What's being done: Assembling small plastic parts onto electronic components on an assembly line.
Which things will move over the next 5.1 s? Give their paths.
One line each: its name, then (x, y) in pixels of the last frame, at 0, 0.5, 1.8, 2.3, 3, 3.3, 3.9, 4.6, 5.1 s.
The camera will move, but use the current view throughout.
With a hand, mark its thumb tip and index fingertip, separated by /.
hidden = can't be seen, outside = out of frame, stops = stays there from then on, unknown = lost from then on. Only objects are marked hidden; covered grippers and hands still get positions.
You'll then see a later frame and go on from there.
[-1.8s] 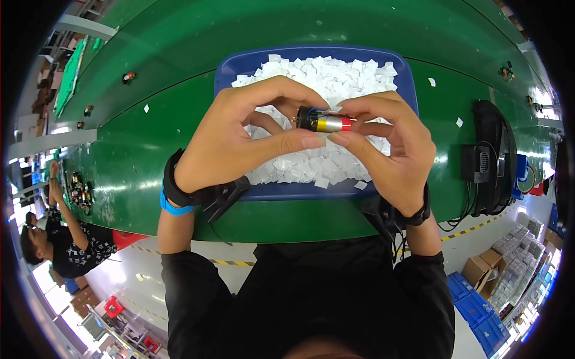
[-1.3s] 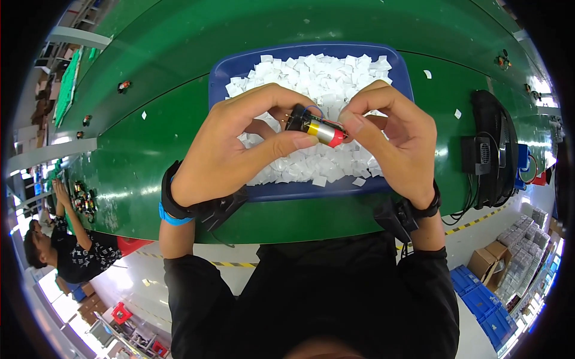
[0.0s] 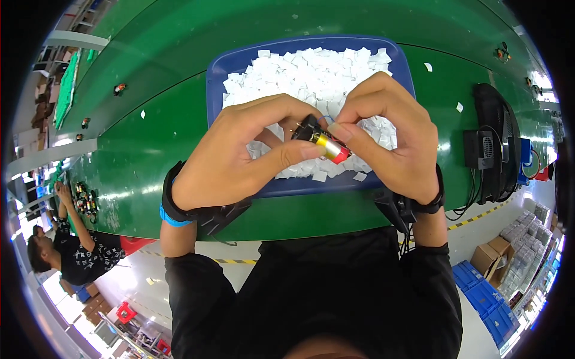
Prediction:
battery and circuit board assembly with red tip and black cap: (322, 139) (320, 139) (315, 126) (321, 139) (317, 115) (328, 121) (329, 126) (334, 121) (344, 122)
left hand: (312, 152)/(313, 125) (321, 153)/(315, 131) (309, 135)/(310, 113) (307, 145)/(314, 123) (315, 122)/(316, 103) (314, 125)/(311, 116) (319, 126)/(314, 124) (308, 139)/(315, 101) (321, 122)/(325, 96)
right hand: (341, 131)/(342, 118) (338, 130)/(338, 111) (344, 125)/(334, 98) (339, 141)/(327, 113) (323, 149)/(333, 107) (320, 140)/(335, 98) (334, 141)/(337, 108) (334, 130)/(336, 100) (339, 126)/(343, 102)

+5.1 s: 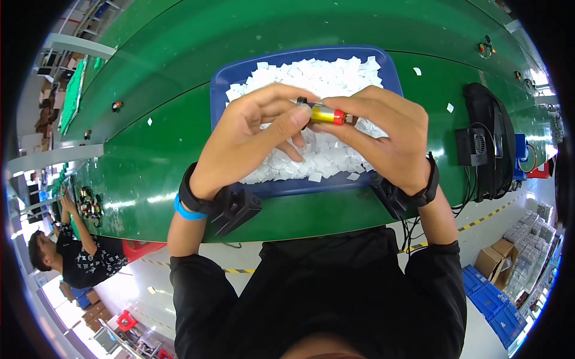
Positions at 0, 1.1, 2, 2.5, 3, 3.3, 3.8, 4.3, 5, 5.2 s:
battery and circuit board assembly with red tip and black cap: (324, 114) (307, 109) (197, 54) (173, 69) stops
battery and circuit board assembly with red tip and black cap: (483, 49) (483, 49) (483, 49) (483, 49) (483, 49) (476, 26) hidden (296, 96) (299, 115) (298, 117)
left hand: (311, 121)/(315, 99) (306, 104)/(313, 114) (191, 49)/(185, 57) (194, 94)/(200, 100) (205, 97)/(210, 107) (192, 131)/(197, 138) (207, 103)/(211, 112) (288, 113)/(295, 102) (297, 134)/(292, 118) (294, 131)/(290, 115)
right hand: (329, 126)/(331, 104) (313, 121)/(306, 96) (323, 137)/(317, 122) (464, 41)/(465, 42) (457, 33)/(470, 40) (458, 29)/(475, 45) outside/(443, 5) (334, 118)/(307, 105) (325, 126)/(329, 109) (341, 102)/(340, 83)

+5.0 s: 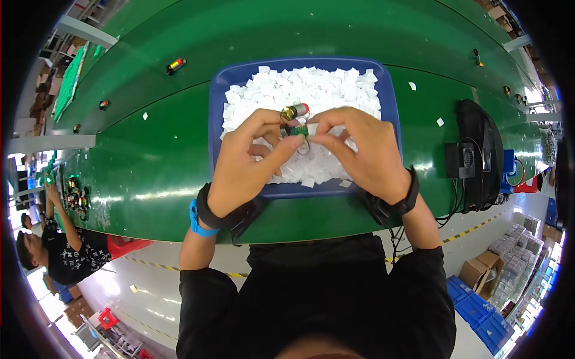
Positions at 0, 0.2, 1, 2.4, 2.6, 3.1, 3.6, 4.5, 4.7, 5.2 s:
battery and circuit board assembly with red tip and black cap: (296, 121) (293, 124) (317, 146) (311, 149) (299, 145) (299, 156) (302, 156) (305, 165) (311, 167) (306, 164)
left hand: (295, 140)/(291, 124) (292, 136)/(288, 121) (301, 159)/(298, 137) (298, 156)/(298, 129) (294, 149)/(290, 120) (296, 158)/(294, 124) (298, 155)/(297, 128) (312, 169)/(305, 152) (313, 174)/(303, 152) (313, 172)/(291, 119)
right hand: (322, 134)/(328, 118) (338, 112)/(339, 93) (327, 146)/(325, 130) (320, 146)/(322, 135) (324, 157)/(332, 137) (321, 159)/(324, 138) (317, 156)/(317, 143) (310, 169)/(295, 141) (315, 169)/(300, 142) (313, 175)/(307, 146)

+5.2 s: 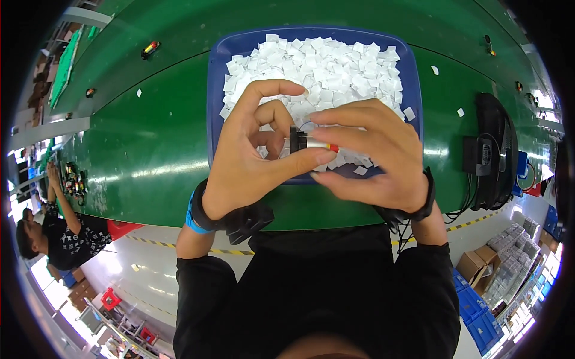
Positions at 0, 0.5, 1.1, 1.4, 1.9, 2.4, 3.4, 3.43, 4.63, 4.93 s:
battery and circuit board assembly with red tip and black cap: (314, 143) (319, 149) (316, 147) (317, 149) (317, 138) (305, 113) (314, 121) (314, 121) (315, 142) (311, 136)
left hand: (327, 159)/(302, 95) (322, 163)/(310, 129) (327, 162)/(318, 129) (323, 164)/(317, 128) (321, 141)/(313, 122) (289, 114)/(297, 110) (311, 126)/(313, 114) (311, 126)/(313, 114) (316, 157)/(312, 134) (323, 150)/(316, 129)
right hand: (326, 162)/(322, 129) (331, 141)/(330, 130) (332, 142)/(331, 133) (343, 152)/(334, 138) (320, 160)/(322, 122) (323, 153)/(333, 128) (335, 146)/(335, 140) (335, 145)/(335, 139) (341, 146)/(316, 131) (345, 143)/(316, 124)

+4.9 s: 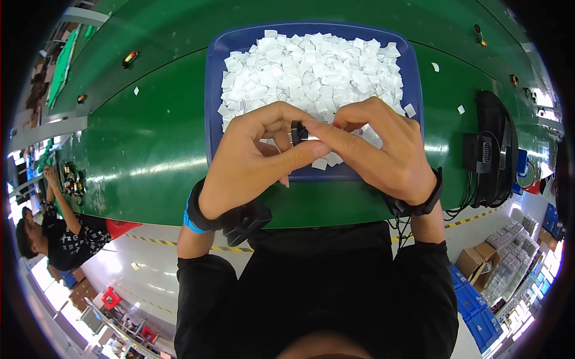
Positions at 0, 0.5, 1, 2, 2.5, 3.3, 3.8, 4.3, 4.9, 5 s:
battery and circuit board assembly with red tip and black cap: (310, 136) (314, 141) (318, 140) (317, 139) (316, 138) (324, 147) (323, 157) (322, 154) (326, 144) (330, 146)
left hand: (323, 149)/(315, 128) (321, 158)/(314, 136) (323, 155)/(318, 132) (324, 153)/(316, 130) (321, 150)/(318, 130) (321, 145)/(331, 139) (323, 155)/(332, 157) (318, 141)/(330, 155) (327, 148)/(332, 135) (330, 152)/(332, 134)
right hand: (345, 142)/(316, 124) (344, 147)/(316, 127) (344, 145)/(331, 126) (344, 143)/(334, 124) (341, 148)/(335, 127) (333, 165)/(333, 130) (328, 175)/(332, 143) (324, 170)/(328, 133) (327, 163)/(333, 126) (330, 163)/(337, 129)

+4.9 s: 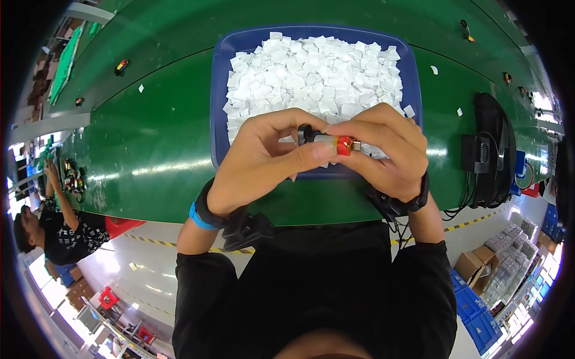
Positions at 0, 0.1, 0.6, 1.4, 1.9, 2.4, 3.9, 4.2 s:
battery and circuit board assembly with red tip and black cap: (328, 142) (332, 143) (337, 153) (162, 10) (184, 17) stops
battery and circuit board assembly with red tip and black cap: (466, 31) (466, 31) (466, 31) (466, 31) (466, 31) (468, 32) (382, 121) (371, 122)
left hand: (329, 145)/(334, 134) (332, 149)/(334, 132) (333, 163)/(332, 147) (182, 2)/(187, 9) (141, 13)/(151, 8) (165, 6)/(179, 3) (273, 100)/(275, 106) (282, 102)/(283, 107)
right hand: (328, 161)/(334, 124) (331, 161)/(339, 127) (328, 168)/(330, 136) (344, 136)/(348, 102) (382, 47)/(375, 29) (466, 28)/(467, 22) (343, 133)/(344, 130) (338, 141)/(342, 140)

